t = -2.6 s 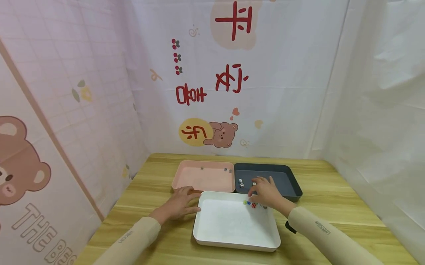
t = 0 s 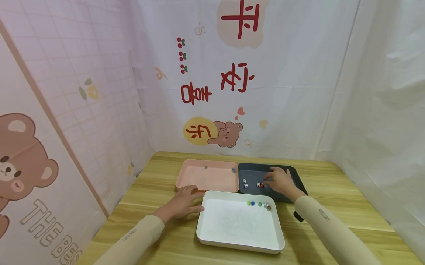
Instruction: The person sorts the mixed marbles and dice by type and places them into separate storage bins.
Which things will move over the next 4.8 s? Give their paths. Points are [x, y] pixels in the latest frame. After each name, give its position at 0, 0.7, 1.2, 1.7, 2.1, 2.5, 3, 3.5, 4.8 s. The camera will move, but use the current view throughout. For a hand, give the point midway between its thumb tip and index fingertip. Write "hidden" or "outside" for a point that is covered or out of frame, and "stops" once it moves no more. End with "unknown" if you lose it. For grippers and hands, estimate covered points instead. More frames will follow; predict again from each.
blue marble: [252, 203] [253, 203] [250, 197] [226, 176] stops
yellow-green marble: [248, 203] [248, 203] [248, 203] [248, 203] [248, 203] [248, 203] [248, 203] [249, 203] [229, 180]
right hand: [265, 183] [254, 206] [250, 201] [229, 180] [223, 177] [234, 179] [244, 194] [251, 207] [223, 172]

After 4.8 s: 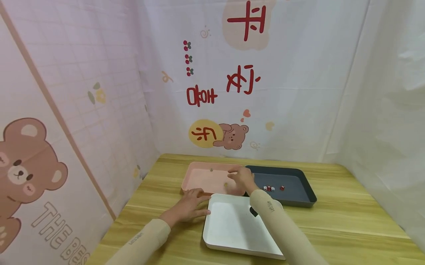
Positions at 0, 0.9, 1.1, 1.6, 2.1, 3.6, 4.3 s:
teal glass marble: [267, 207] [267, 207] [267, 207] [267, 207] [262, 203] [230, 191] hidden
right hand: [229, 174] [259, 201] [267, 210] [269, 210] [262, 207] [252, 178] [275, 211]

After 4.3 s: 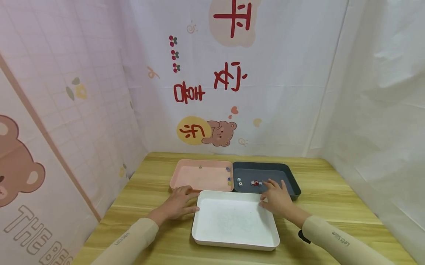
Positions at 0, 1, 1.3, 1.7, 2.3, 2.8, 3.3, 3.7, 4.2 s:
white die: hidden [255, 201] [270, 176] [278, 176] [276, 178] stops
brown marble: [262, 204] [262, 204] [262, 204] [262, 204] [262, 204] [262, 204] [258, 201] [230, 176] hidden
right hand: [262, 205] [258, 202] [271, 179] [279, 178] [268, 182] [262, 206] [258, 203] [231, 177] [224, 172]

